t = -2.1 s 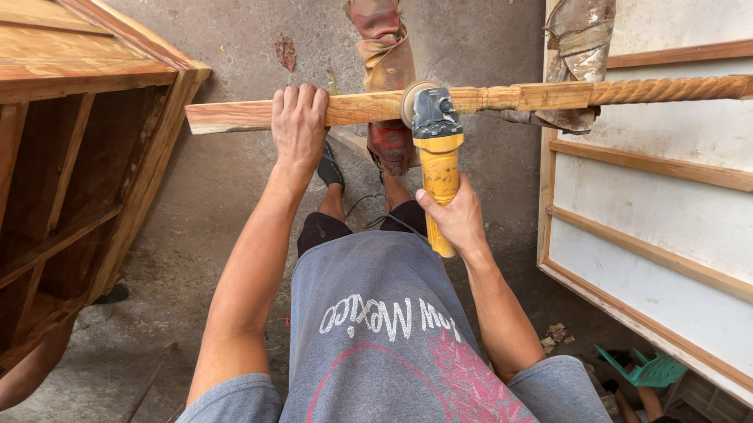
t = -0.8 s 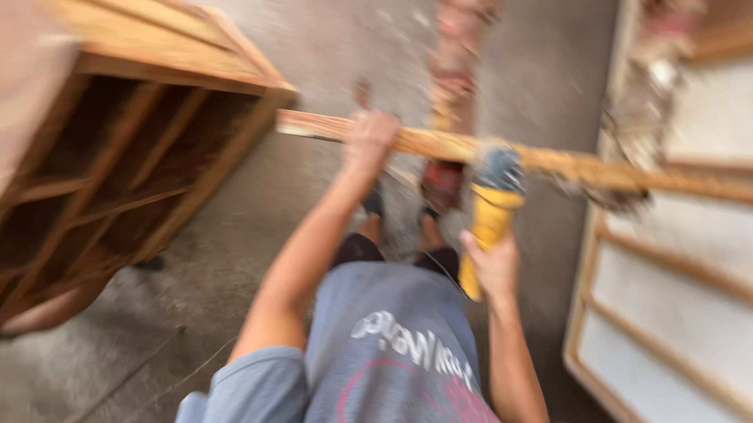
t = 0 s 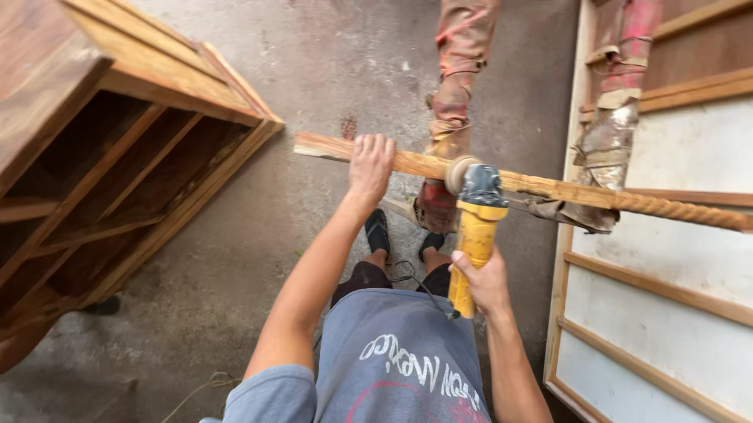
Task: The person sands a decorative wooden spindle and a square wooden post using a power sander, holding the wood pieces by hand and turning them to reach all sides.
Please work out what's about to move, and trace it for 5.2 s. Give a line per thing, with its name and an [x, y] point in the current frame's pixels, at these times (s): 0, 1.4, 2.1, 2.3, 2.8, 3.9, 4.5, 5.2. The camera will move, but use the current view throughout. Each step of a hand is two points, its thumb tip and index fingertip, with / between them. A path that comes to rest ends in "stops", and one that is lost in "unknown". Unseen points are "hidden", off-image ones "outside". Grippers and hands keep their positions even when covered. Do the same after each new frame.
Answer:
yellow power sander: [476, 229] [492, 242] [457, 238] [440, 231] [458, 235] [525, 248] [516, 234] [470, 228]
long wooden post with spiral carving: [508, 181] [525, 187] [520, 186] [519, 186] [516, 185] [534, 186] [539, 184] [520, 181]
left hand: [383, 157]/[386, 145] [378, 156]/[381, 151] [379, 158]/[383, 149] [379, 156]/[382, 148] [375, 155]/[378, 149] [406, 181]/[409, 147] [418, 170]/[425, 150] [344, 155]/[344, 139]
right hand: [457, 250]/[465, 240] [470, 263]/[492, 256] [437, 262]/[450, 249] [421, 257]/[440, 244] [439, 260]/[458, 249] [502, 264]/[519, 259] [493, 251]/[512, 247] [450, 255]/[469, 243]

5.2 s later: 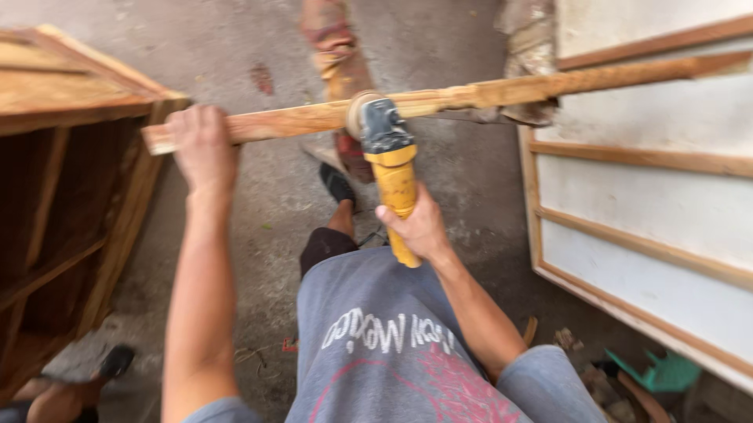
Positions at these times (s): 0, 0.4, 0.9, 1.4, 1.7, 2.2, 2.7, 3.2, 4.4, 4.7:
yellow power sander: [392, 174] [339, 174] [330, 179] [348, 182] [320, 191] [365, 182] [333, 189] [354, 176] [403, 170] [427, 165]
long wooden post with spiral carving: [438, 100] [422, 107] stops
left hand: [231, 135]/[220, 116] [225, 126]/[222, 118] [220, 127]/[222, 120] [220, 126]/[219, 121] [221, 127]/[219, 120] [218, 127]/[219, 119] [214, 127]/[217, 120] [248, 143]/[233, 112] [258, 141]/[244, 115] [257, 143]/[243, 114]
right hand: [376, 212]/[397, 190] [331, 212]/[353, 179] [319, 216]/[342, 187] [332, 216]/[356, 192] [310, 226]/[330, 199] [345, 215]/[369, 197] [322, 226]/[344, 198] [341, 211]/[361, 188] [385, 201]/[411, 183] [407, 194]/[430, 182]

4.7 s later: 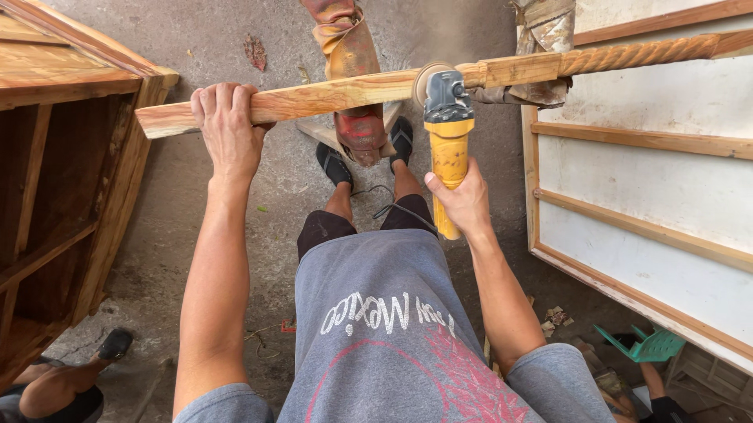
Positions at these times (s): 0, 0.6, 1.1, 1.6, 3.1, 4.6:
yellow power sander: [448, 146] [397, 164] [382, 166] [448, 161] [407, 159] [363, 154]
right hand: [427, 176]/[450, 163] [381, 199]/[394, 177] [368, 203]/[386, 174] [428, 190]/[452, 175] [389, 191]/[415, 170] [352, 191]/[370, 167]

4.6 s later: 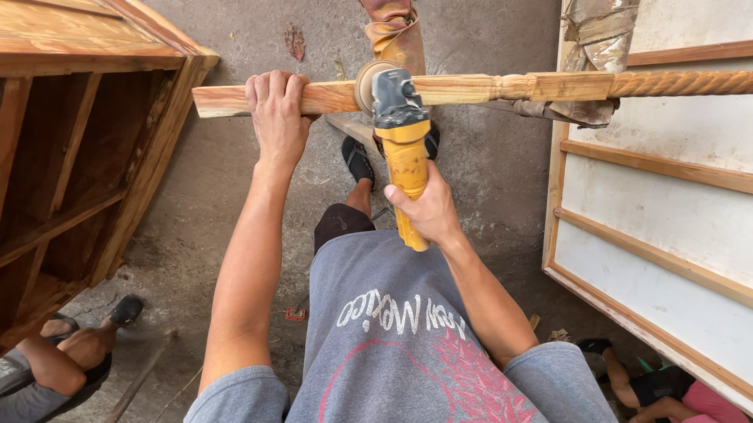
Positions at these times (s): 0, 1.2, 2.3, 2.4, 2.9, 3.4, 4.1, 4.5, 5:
yellow power sander: [402, 152] [438, 156] [422, 166] [405, 168] [437, 167] [488, 163] [403, 169] [426, 168] [479, 163]
right hand: [387, 188]/[406, 166] [418, 188]/[441, 172] [407, 200]/[427, 177] [393, 204]/[410, 183] [418, 199]/[441, 180] [463, 193]/[489, 180] [390, 206]/[406, 182] [411, 203]/[431, 177] [458, 196]/[484, 179]

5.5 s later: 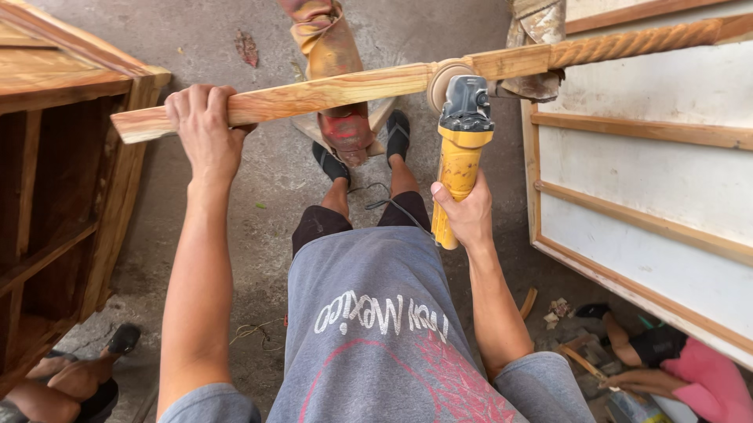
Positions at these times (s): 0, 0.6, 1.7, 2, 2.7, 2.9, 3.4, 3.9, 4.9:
yellow power sander: [461, 152] [361, 156] [205, 190] [198, 188] [241, 191] [272, 187] [327, 178] [287, 174] [342, 167]
long wooden post with spiral carving: [428, 75] [425, 75] [351, 88] [349, 82] [386, 74] [398, 73] [419, 71] [410, 66] [417, 70]
left hand: [247, 124]/[232, 99] [198, 135]/[142, 99] [161, 141]/[140, 101] [168, 140]/[153, 99] [164, 139]/[147, 98] [167, 139]/[149, 99] [171, 139]/[154, 102] [157, 127]/[150, 101] [152, 129]/[150, 108]
right hand: [434, 184]/[456, 170] [350, 196]/[366, 169] [195, 239]/[229, 203] [187, 237]/[222, 201] [231, 234]/[263, 202] [255, 230]/[287, 201] [304, 216]/[333, 194] [274, 216]/[302, 187] [316, 204]/[344, 182]

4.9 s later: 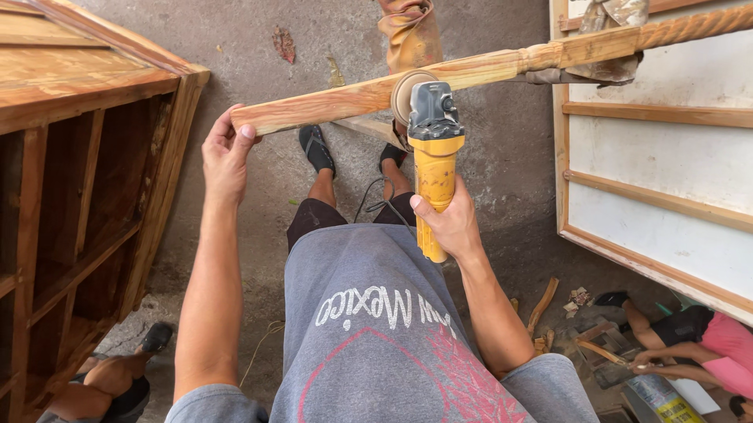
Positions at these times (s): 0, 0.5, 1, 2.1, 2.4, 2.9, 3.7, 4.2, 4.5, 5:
yellow power sander: [434, 161] [365, 163] [427, 154] [422, 158] [362, 158] [435, 147] [533, 132] [620, 144] [625, 159] [508, 130]
long wooden post with spiral carving: [508, 65] [504, 65] [502, 66] [502, 65] [501, 64] [501, 67] [503, 50] [503, 31] [503, 35] [502, 57]
left hand: [252, 126]/[245, 106] [258, 122]/[240, 106] [258, 123]/[240, 104] [261, 124]/[242, 107] [254, 123]/[238, 108] [255, 124]/[237, 109] [257, 104]/[213, 77] [506, 47]/[505, 1] [492, 65]/[501, 9] [352, 109]/[340, 67]
right hand: [411, 197]/[431, 176] [356, 206]/[378, 176] [406, 191]/[424, 170] [401, 195]/[423, 173] [361, 202]/[383, 169] [416, 183]/[437, 161] [505, 165]/[507, 146] [599, 157]/[593, 147] [599, 169]/[594, 164] [492, 161]/[494, 145]

